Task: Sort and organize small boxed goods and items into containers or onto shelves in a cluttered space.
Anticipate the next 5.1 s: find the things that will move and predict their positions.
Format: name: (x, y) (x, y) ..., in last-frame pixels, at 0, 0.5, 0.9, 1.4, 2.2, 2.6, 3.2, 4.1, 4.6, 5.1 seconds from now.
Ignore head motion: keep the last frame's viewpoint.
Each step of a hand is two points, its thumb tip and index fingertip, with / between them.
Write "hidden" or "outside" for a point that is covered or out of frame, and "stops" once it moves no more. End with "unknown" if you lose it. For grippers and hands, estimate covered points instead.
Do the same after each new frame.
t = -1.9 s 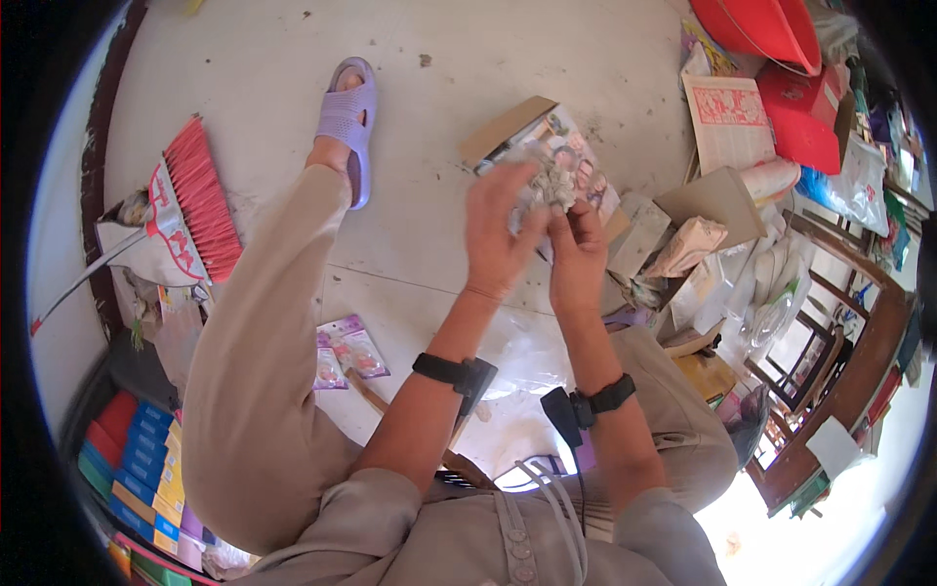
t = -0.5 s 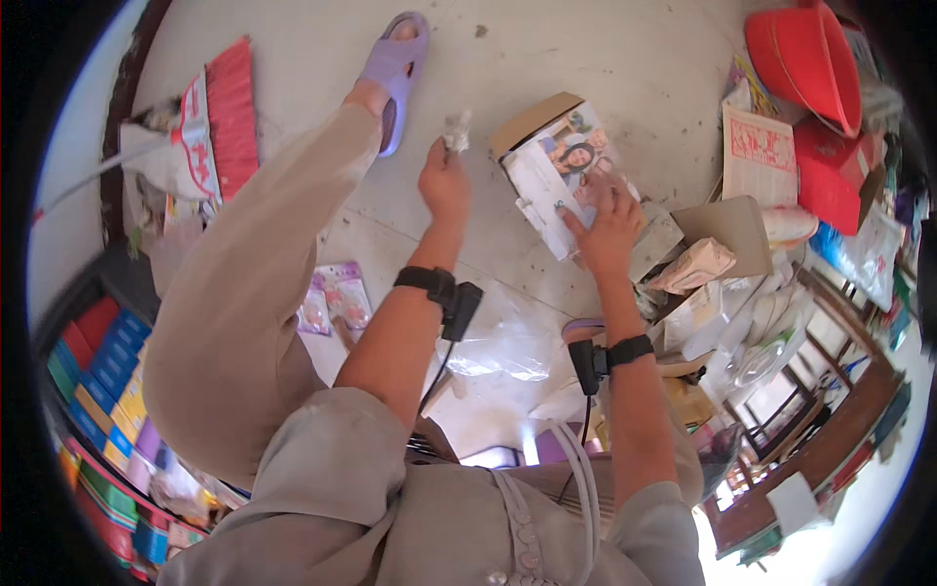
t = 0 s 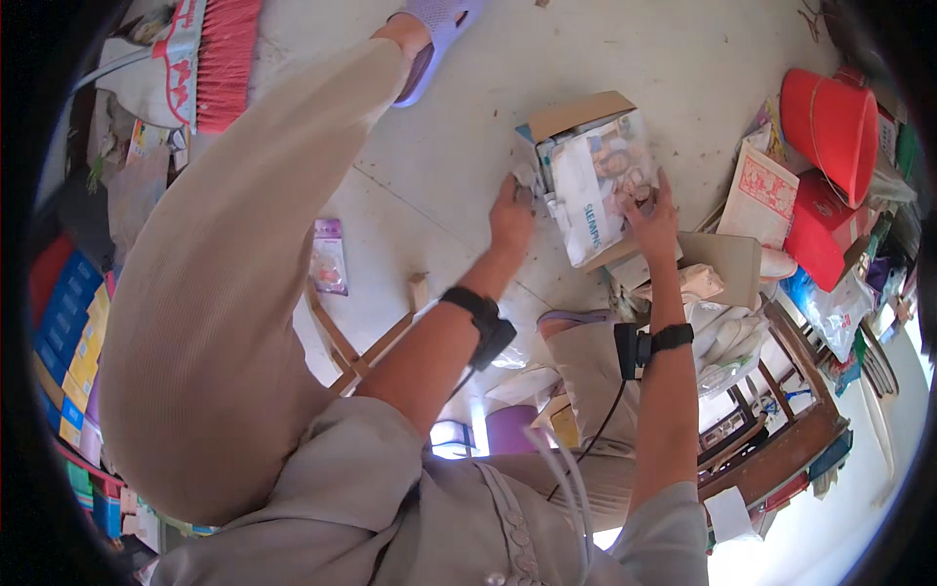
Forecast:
Siemens cardboard box with family photo: (593, 183) (557, 190) (710, 298) (660, 512) (613, 492) (569, 522) (646, 496) (658, 488) (650, 515) (635, 460)
crumpled white cleaning rag: (524, 176) (594, 191) (689, 219) (673, 553) (491, 528) (711, 381) (506, 457) (494, 485) (520, 531) (546, 573)
left hand: (525, 193)/(526, 184) (492, 156)/(515, 162) (665, 234)/(677, 208) (662, 551)/(705, 549) (478, 529)/(537, 523) (641, 411)/(675, 357) (486, 466)/(503, 451) (542, 548)/(560, 437) outside/(605, 494) outside/(584, 569)
right hand: (614, 199)/(655, 172) (600, 210)/(604, 197) (698, 338)/(682, 299) (655, 479)/(652, 438) (609, 505)/(607, 477) (588, 511)/(577, 497) (632, 501)/(643, 475) (624, 541)/(652, 463) (606, 553)/(645, 487) (608, 480)/(631, 438)

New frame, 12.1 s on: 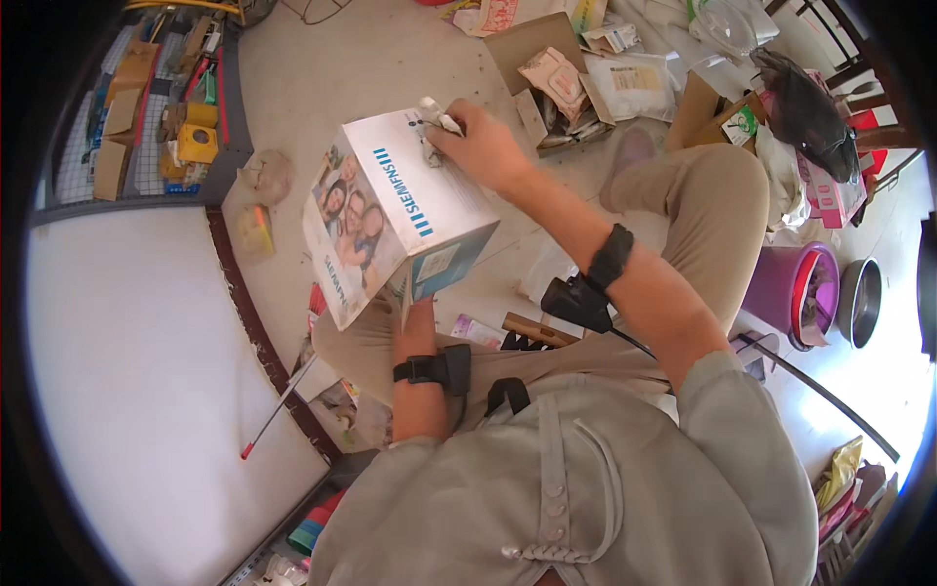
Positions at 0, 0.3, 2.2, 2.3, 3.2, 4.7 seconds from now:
Siemens cardboard box with family photo: hidden (390, 224) (424, 196) (429, 197) (398, 211) (431, 168)
crumpled white cleaning rag: (435, 125) (501, 200) (495, 106) (505, 104) (518, 128) hidden
right hand: (448, 126)/(454, 124) (495, 224)/(508, 211) (500, 107)/(500, 95) (508, 105)/(509, 92) (525, 148)/(514, 123) (524, 169)/(496, 128)

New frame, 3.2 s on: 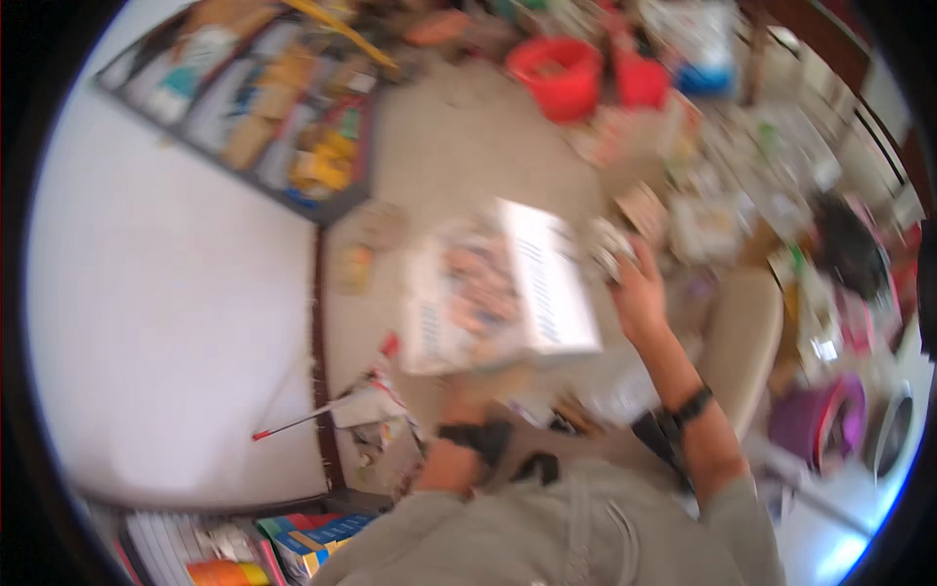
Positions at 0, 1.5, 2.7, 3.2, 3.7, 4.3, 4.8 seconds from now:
Siemens cardboard box with family photo: (498, 293) (543, 258) (598, 187) (516, 129) (251, 98) (148, 156) (159, 123)
crumpled white cleaning rag: (608, 246) hidden hidden hidden (282, 64) (151, 124) (195, 77)
left hand: (477, 390)/(473, 376) (488, 268)/(500, 260) (521, 207)/(536, 218) (401, 232)/(419, 241) (189, 165)/(242, 152) (125, 227)/(147, 207) (162, 137)/(183, 146)
right hand: (610, 262)/(606, 242) (606, 270)/(593, 242) (638, 183)/(606, 189) (560, 103)/(534, 129) (243, 88)/(308, 56) (128, 169)/(163, 101) (160, 113)/(184, 77)

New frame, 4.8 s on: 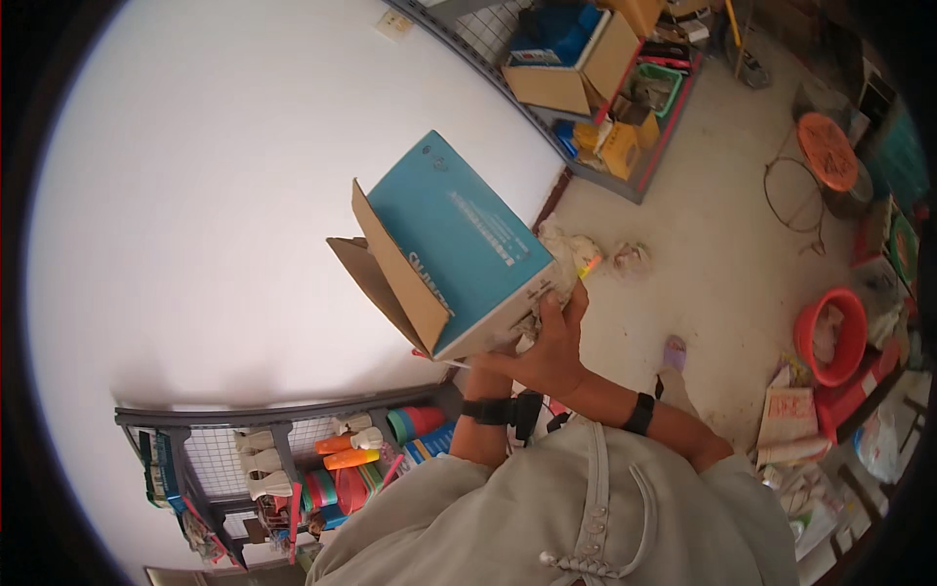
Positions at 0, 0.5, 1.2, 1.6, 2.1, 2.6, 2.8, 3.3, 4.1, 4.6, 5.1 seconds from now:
Siemens cardboard box with family photo: (447, 252) (532, 86) (490, 68) (559, 66) (528, 58) outside outside outside outside outside outside
crumpled white cleaning rag: (561, 267) (600, 136) outside outside outside hidden hidden hidden hidden hidden hidden
left hand: (463, 310)/(489, 274) (510, 140)/(548, 117) (497, 70)/(520, 50) (527, 78)/(524, 66) (495, 80)/(490, 77) (547, 2)/(535, 24) (601, 0)/(567, 22) outside outside stops
right hand: (480, 354)/(539, 279) (539, 165)/(604, 97) outside outside (638, 1)/outside outside outside outside outside outside outside

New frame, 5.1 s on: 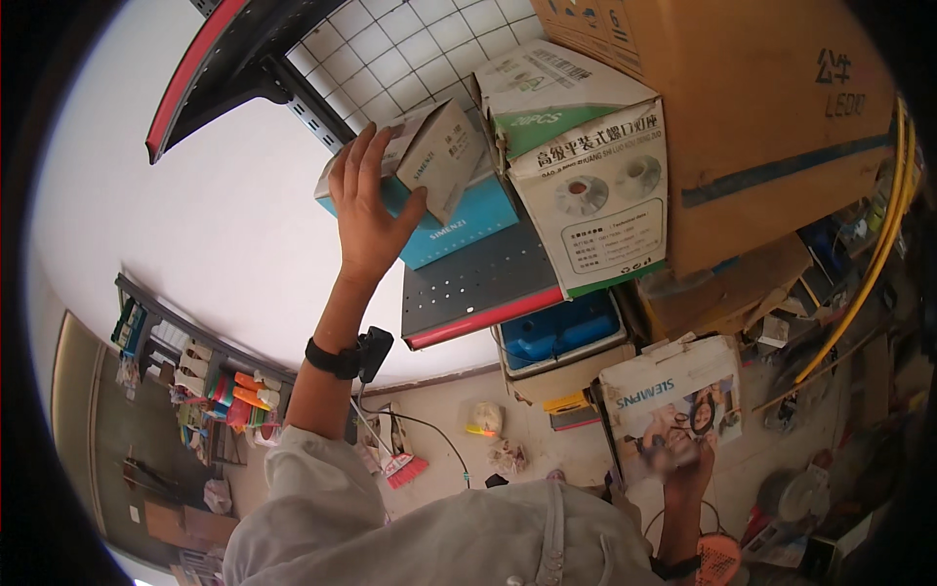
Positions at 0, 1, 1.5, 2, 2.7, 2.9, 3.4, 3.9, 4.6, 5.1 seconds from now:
Siemens cardboard box with family photo: (671, 407) (685, 402) (690, 409) (680, 416) (688, 421) (683, 416) (659, 421) (652, 426) (682, 419) (684, 408)
teal and white Simenzi box: (407, 164) (404, 173) (406, 191) (350, 156) (517, 60) (527, 58) (541, 64) (541, 64) (541, 64) hidden
teal and white Simenzi box: (461, 223) (461, 223) (461, 223) (461, 223) (461, 223) (461, 223) (446, 203) (456, 202) (434, 210) (428, 232)
left hand: (416, 195)/(391, 132) (354, 171)/(391, 195) (346, 204)/(377, 196) (250, 180)/(313, 150) (398, 40)/(464, 61) (374, 44)/(452, 80) (418, 209)/(394, 162) (411, 238)/(416, 194) (481, 212)/(490, 190) (363, 281)/(348, 245)
right hand: (703, 443)/(694, 420) (719, 434)/(707, 408) (722, 441)/(712, 410) (714, 447)/(707, 417) (720, 461)/(718, 424) (715, 455)/(713, 418) (679, 467)/(683, 427) (664, 473)/(673, 437) (705, 461)/(703, 428) (714, 444)/(707, 419)

